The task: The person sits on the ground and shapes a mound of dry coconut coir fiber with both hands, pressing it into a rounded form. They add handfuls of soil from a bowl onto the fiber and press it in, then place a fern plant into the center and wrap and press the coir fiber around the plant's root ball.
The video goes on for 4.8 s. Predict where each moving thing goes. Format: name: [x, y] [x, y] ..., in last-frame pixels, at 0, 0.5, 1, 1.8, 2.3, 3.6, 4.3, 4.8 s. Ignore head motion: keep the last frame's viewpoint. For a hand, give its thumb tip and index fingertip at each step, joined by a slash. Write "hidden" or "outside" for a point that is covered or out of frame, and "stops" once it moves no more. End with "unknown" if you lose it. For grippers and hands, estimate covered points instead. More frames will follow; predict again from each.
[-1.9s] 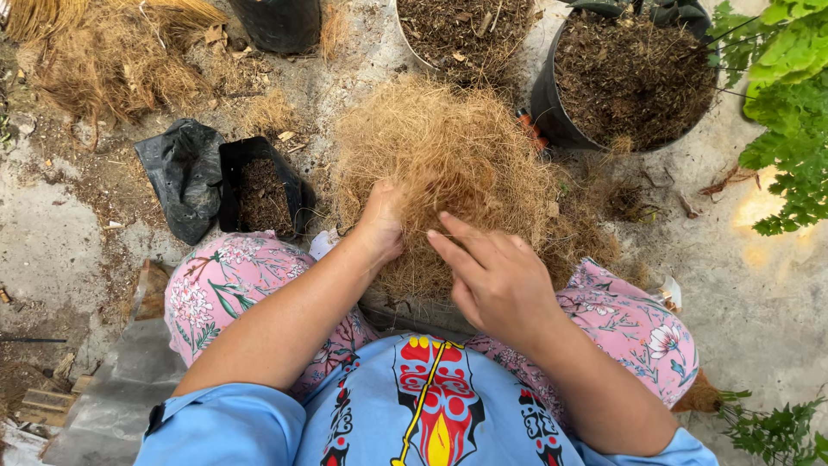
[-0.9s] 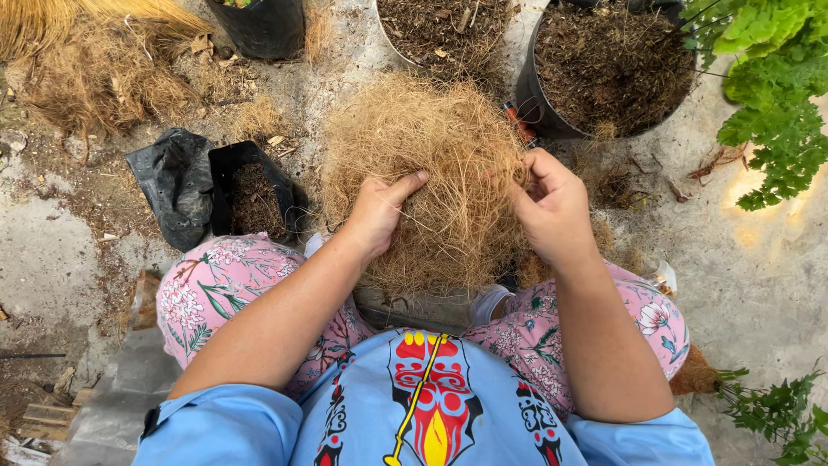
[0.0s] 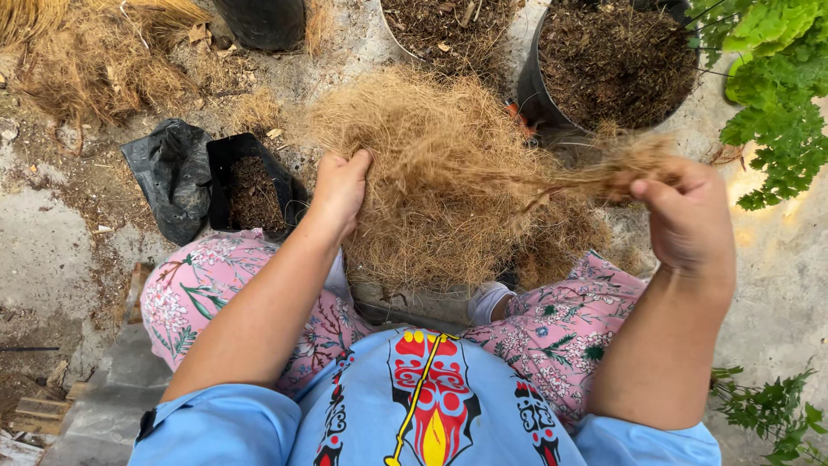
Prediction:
mound of tan coconut coir fiber: [414, 166] [417, 165] [412, 166] [432, 169] [438, 179] [432, 186] stops
tuft of coarse coir strands: [615, 171] [799, 172] hidden hidden hidden hidden hidden hidden
left hand: [369, 154]/[371, 174] [357, 160]/[334, 183] [393, 174]/[407, 184] [404, 181]/[396, 159] [413, 206]/[408, 160] [425, 160]/[413, 127] [385, 127]/[368, 149] [409, 136]/[385, 98]
right hand: [635, 185]/[638, 194] outside/[825, 168] [505, 211]/[535, 151] [494, 187]/[495, 162] [493, 200]/[493, 154] [450, 165]/[454, 140] [488, 125]/[492, 124] [466, 128]/[469, 108]

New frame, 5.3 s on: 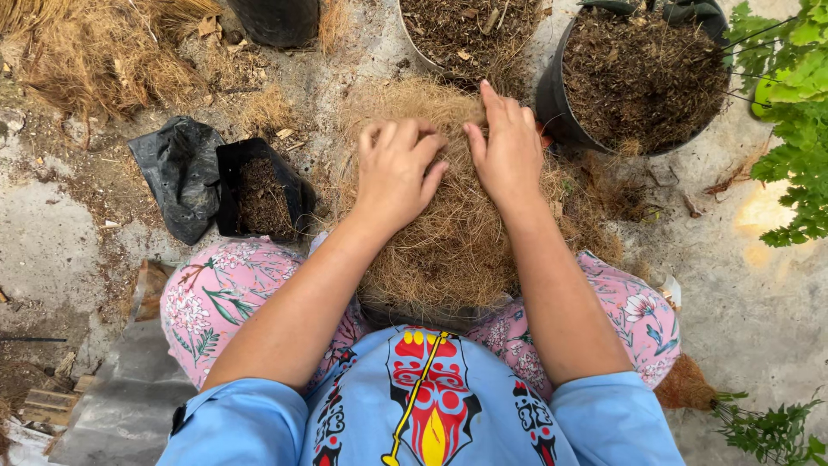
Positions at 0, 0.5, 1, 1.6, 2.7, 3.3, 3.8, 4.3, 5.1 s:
mound of tan coconut coir fiber: [442, 194] [440, 197] [441, 197] [443, 197] [442, 179] [443, 172] [448, 172] [446, 170] [445, 180]
left hand: [445, 165]/[439, 143] [441, 150]/[433, 138] [447, 148]/[442, 148] [417, 139]/[408, 103] [427, 240]/[424, 174] [399, 256]/[403, 216] [400, 240]/[412, 232] [424, 233]/[445, 189] [429, 240]/[416, 222]
right hand: [466, 125]/[485, 84] [453, 149]/[457, 128] [466, 141]/[472, 130] [480, 125]/[489, 90] [454, 205]/[464, 157] [424, 256]/[436, 231] [484, 238]/[475, 222] [452, 229]/[449, 206] [470, 202]/[473, 172]

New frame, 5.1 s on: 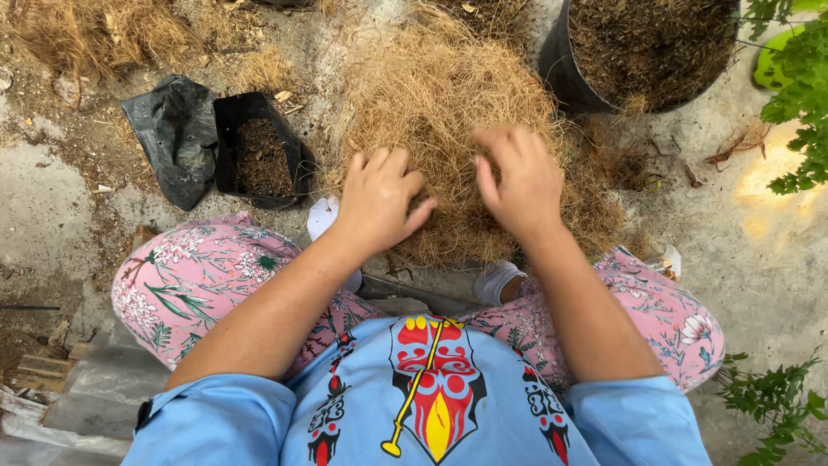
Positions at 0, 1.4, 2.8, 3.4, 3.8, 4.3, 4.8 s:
left hand: [430, 208]/[417, 190] [441, 207]/[438, 124] [392, 229]/[397, 227] [416, 218]/[421, 210] [415, 233]/[418, 207] [417, 245]/[418, 226] [415, 249]/[419, 236]
right hand: [472, 166]/[476, 135] [447, 178]/[456, 123] [483, 257]/[477, 238] [445, 253]/[438, 225] [459, 254]/[461, 251] [459, 234]/[459, 226] [471, 262]/[479, 229]

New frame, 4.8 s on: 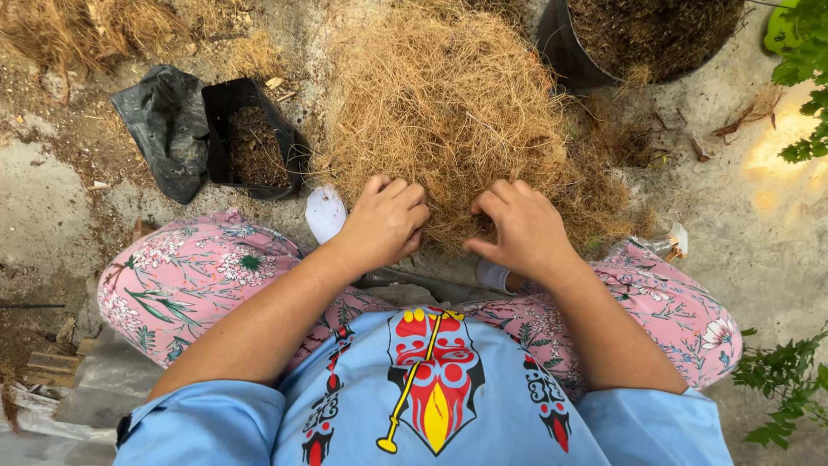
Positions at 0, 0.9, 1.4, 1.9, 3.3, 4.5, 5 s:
mound of tan coconut coir fiber: [440, 126] [442, 127] [443, 126] [441, 132] [448, 147] [448, 136] [449, 124]
left hand: [415, 235]/[419, 222] [432, 226]/[449, 198] [447, 242]/[469, 192] [389, 128]/[376, 103] [372, 89]/[357, 67] [356, 59]/[343, 62] [369, 136]/[349, 123]
right hand: [473, 246]/[480, 212] [469, 247]/[459, 225] [469, 177]/[482, 124] [483, 143]/[492, 106] [407, 159]/[393, 108] [384, 177]/[380, 122] [393, 211]/[389, 155]

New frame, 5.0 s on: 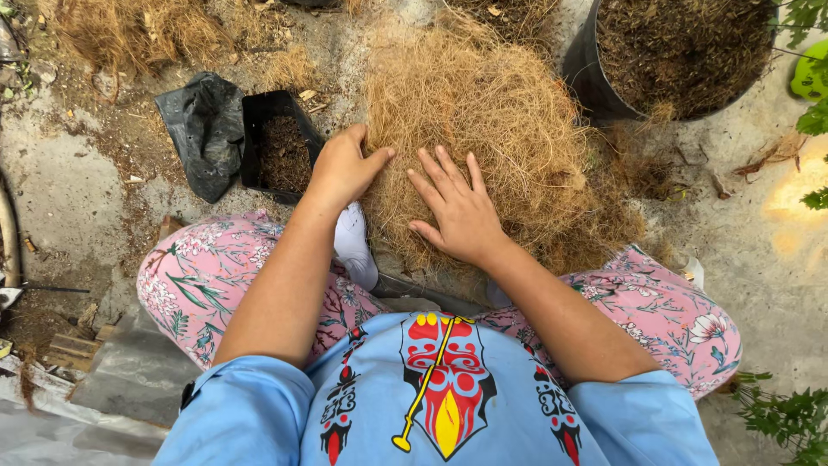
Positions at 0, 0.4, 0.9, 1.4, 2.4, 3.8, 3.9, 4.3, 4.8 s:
mound of tan coconut coir fiber: [472, 145] [471, 146] [468, 156] [454, 171] [463, 165] [460, 175] stops
left hand: [393, 151]/[374, 137] [380, 125]/[363, 125] [396, 94]/[367, 38] [418, 103]/[398, 81] [432, 119]/[420, 65] [473, 201]/[452, 116] [475, 207]/[456, 120] [476, 227]/[452, 145] [474, 233]/[451, 153]
right hand: [411, 225]/[411, 171] [403, 232]/[396, 175] [448, 179]/[437, 162] [491, 98]/[510, 74] [502, 119]/[511, 88] [495, 7]/outside [461, 23]/outside [467, 59]/outside [476, 58]/outside

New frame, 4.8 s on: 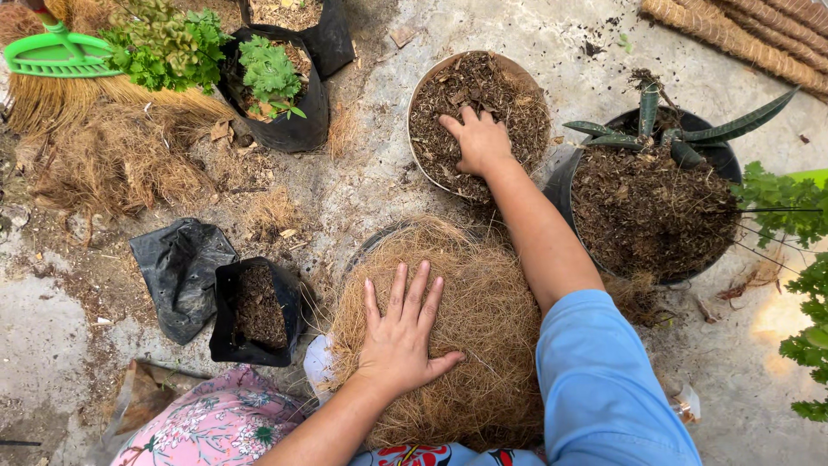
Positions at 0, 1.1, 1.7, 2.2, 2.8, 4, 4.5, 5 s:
small dark clump of soil-covered fiber: hidden hidden [500, 110] [493, 105] [485, 100] [486, 81] [579, 59] hidden
right hand: [459, 169]/[437, 115] [452, 149]/[439, 112] [503, 63]/[500, 60] [499, 112]/[485, 67] [481, 128]/[489, 80] [496, 74]/[500, 69] [595, 58]/[582, 47] [447, 135]/[435, 105]

